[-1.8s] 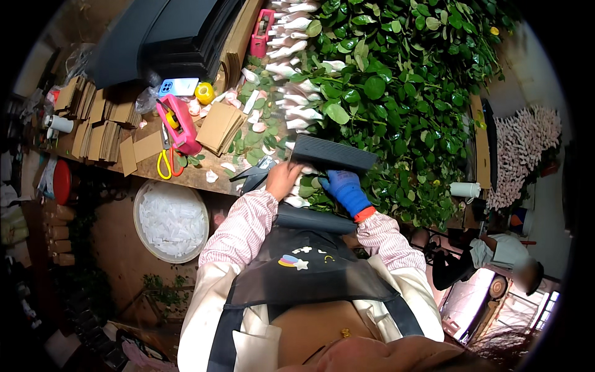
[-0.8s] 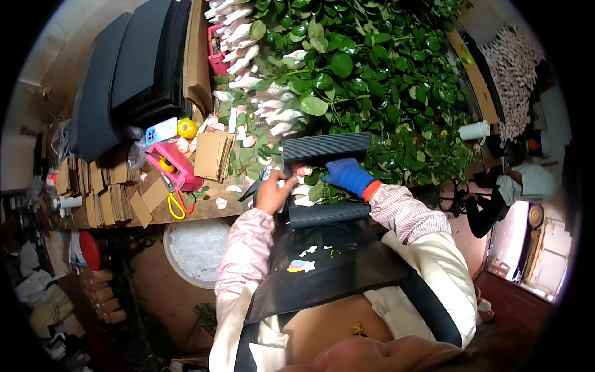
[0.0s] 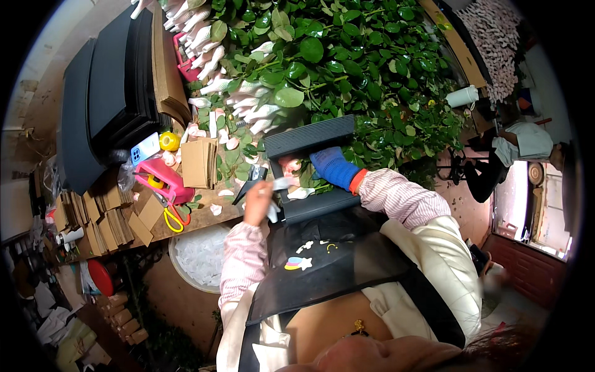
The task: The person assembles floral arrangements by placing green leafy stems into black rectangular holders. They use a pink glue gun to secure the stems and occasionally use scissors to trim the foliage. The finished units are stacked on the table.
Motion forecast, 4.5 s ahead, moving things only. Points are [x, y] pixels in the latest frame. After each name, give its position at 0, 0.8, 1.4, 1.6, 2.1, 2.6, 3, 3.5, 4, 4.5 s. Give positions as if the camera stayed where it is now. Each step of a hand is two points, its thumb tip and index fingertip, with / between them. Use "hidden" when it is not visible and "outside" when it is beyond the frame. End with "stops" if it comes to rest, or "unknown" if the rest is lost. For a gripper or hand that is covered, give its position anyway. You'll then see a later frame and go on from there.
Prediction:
white net bud sleeve: [282, 183] [283, 223] hidden hidden hidden hidden hidden hidden hidden hidden
left hand: [272, 185]/[271, 191] [283, 198]/[278, 199] [303, 195]/[278, 168] [301, 199]/[284, 169] [299, 189]/[282, 168] [298, 186]/[286, 170] [297, 179]/[288, 171] [297, 178]/[271, 160] [293, 169]/[282, 163] [294, 170]/[283, 163]
right hand: [316, 175]/[316, 158] [319, 183]/[321, 180] [305, 192]/[298, 183] [306, 182]/[298, 175] [304, 186]/[292, 177] [301, 172]/[296, 167] [310, 172]/[308, 161] [302, 167]/[304, 160] [305, 168]/[304, 164] [301, 161]/[305, 161]

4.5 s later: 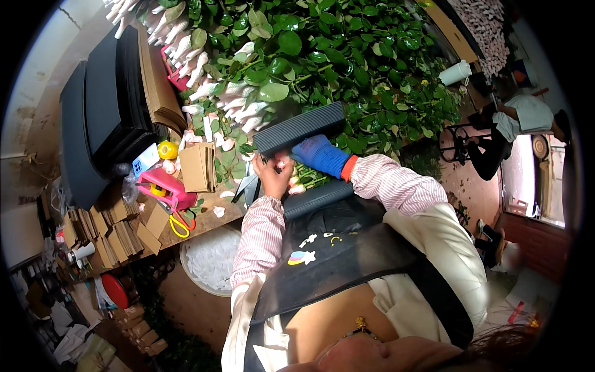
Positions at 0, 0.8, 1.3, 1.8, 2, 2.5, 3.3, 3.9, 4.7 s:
black corrugated sheet: [103, 93] [103, 93] [103, 93] [103, 93] [103, 93] [85, 102] [292, 115] [291, 109] [300, 128]
left hand: [292, 165]/[280, 159] [292, 164]/[278, 160] [290, 163]/[278, 161] [231, 198]/[226, 197] [211, 190]/[205, 190] [115, 125]/[106, 119] [270, 180]/[265, 182] [306, 175]/[304, 156] [316, 178]/[307, 150]
right hand: [298, 155]/[302, 155] [289, 161]/[289, 155] [294, 161]/[293, 155] [300, 187]/[295, 170] [299, 187]/[293, 171] [294, 196]/[286, 181] [342, 148]/[346, 152] [323, 179]/[314, 167] [247, 176]/[229, 159]

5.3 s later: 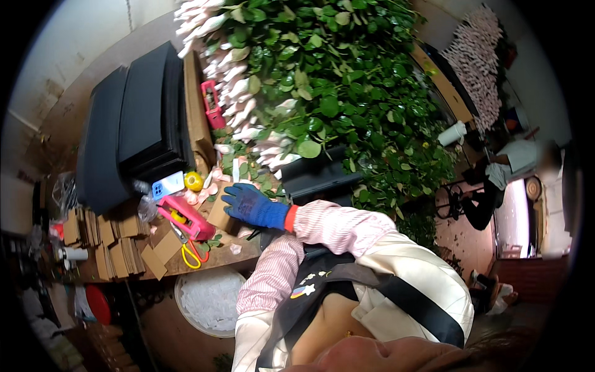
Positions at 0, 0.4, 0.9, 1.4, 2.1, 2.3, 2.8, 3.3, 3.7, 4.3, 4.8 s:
black corrugated sheet: [321, 181] [323, 194] [335, 189] stops
small brown cardboard piece: [224, 206] [319, 217] stops
leafy rose with white net sleeve: hidden hidden hidden hidden [353, 73] [357, 69] [372, 203] [370, 212] [370, 212] hidden hidden
leafy rose with white net sleeve: hidden hidden hidden hidden hidden hidden hidden hidden [340, 109] [363, 181] [365, 201]
left hand: [327, 227]/[323, 207] [323, 226]/[324, 213] [295, 229]/[296, 213] [313, 230]/[313, 223] [311, 228]/[312, 222] [312, 228]/[312, 222] [314, 239]/[299, 208] [312, 241]/[313, 231] [312, 239]/[312, 231] [315, 232]/[315, 222] [310, 237]/[308, 220]
right hand: [235, 212]/[227, 207] [325, 214]/[328, 215] [317, 216]/[324, 214] [336, 226]/[336, 219] [364, 75]/[368, 72] [376, 89]/[371, 80] [389, 202]/[378, 197] [376, 181]/[372, 177] [353, 112]/[351, 99] [360, 189]/[354, 187] [371, 205]/[366, 200]

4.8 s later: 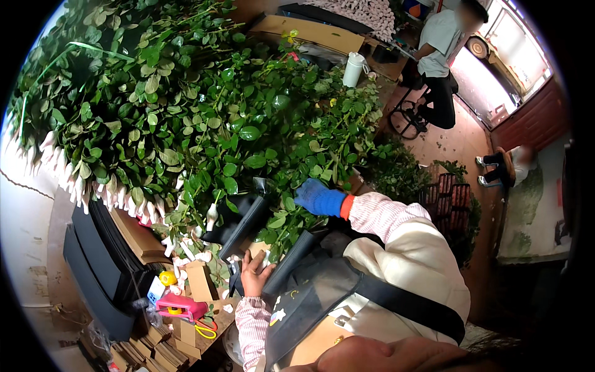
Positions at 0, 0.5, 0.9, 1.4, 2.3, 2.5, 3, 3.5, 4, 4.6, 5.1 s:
leafy rose with white net sleeve: [234, 163] [234, 163] [234, 163] [234, 163] [238, 179] [247, 179] [236, 185] [236, 185] [236, 185] [236, 185] hidden
leafy rose with white net sleeve: hidden hidden hidden hidden hidden hidden [245, 140] [208, 121] [228, 147] [221, 104] [244, 171]
right hand: [308, 203]/[302, 202] [303, 206]/[300, 204] [298, 193]/[295, 188] [283, 171]/[279, 163] [265, 185]/[251, 179] [274, 194]/[264, 185] [256, 149]/[248, 139] [219, 121]/[207, 116] [243, 153]/[241, 148] [232, 105]/[222, 94] [269, 155]/[256, 154]

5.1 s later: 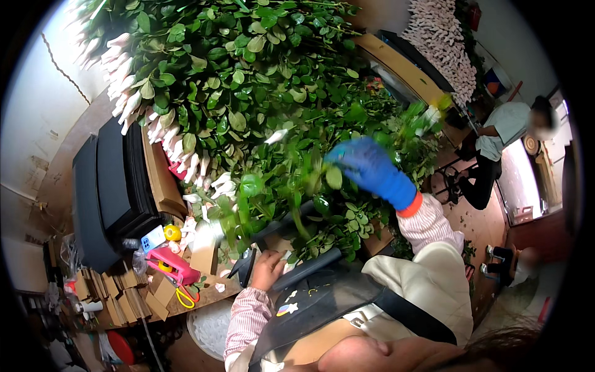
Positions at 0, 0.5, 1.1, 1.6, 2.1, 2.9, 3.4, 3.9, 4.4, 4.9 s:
leafy rose with white net sleeve: [316, 172] [343, 210] [332, 225] hidden hidden hidden hidden hidden hidden hidden
leafy rose with white net sleeve: hidden hidden [285, 138] [291, 115] [324, 161] [329, 226] hidden hidden hidden hidden
leafy rose with white net sleeve: hidden hidden hidden hidden hidden [281, 135] [289, 148] [339, 212] [330, 222] hidden
left hand: [284, 263]/[284, 253] [282, 263]/[276, 246] [280, 264]/[277, 247] [278, 259]/[276, 245] [282, 254]/[276, 247] [282, 253]/[276, 247] [282, 253]/[276, 246] [281, 253]/[270, 241] stops
right hand: [342, 168]/[333, 162] [358, 214]/[354, 210] [309, 122]/[297, 117] [318, 119]/[314, 106] [347, 140]/[336, 126] [307, 128]/[291, 121] [329, 154]/[319, 143] [354, 208]/[347, 204] [316, 133]/[303, 129] [320, 166]/[319, 163]

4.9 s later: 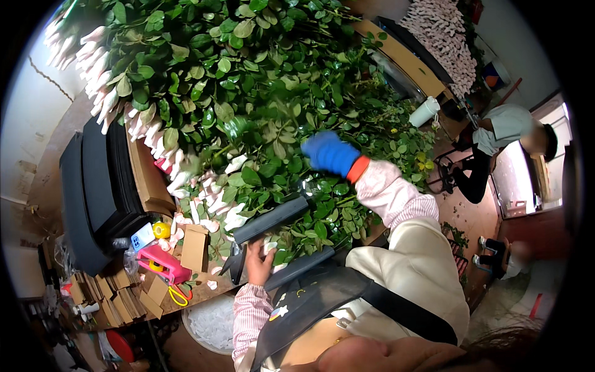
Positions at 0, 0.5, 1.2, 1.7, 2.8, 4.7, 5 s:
leafy rose with white net sleeve: [284, 139] [293, 179] [318, 181] [309, 216] [310, 222] [302, 220] [302, 220]
left hand: [274, 251]/[263, 240] [271, 250]/[261, 237] [277, 245]/[263, 233] [278, 244]/[266, 236] [255, 238]/[255, 245] [273, 265]/[274, 268] [271, 262]/[272, 263]
right hand: [312, 158]/[312, 155] [321, 184]/[310, 173] [350, 185]/[337, 178] [314, 227]/[305, 211] [290, 224]/[292, 222] [295, 255]/[297, 247] [299, 251]/[300, 244]

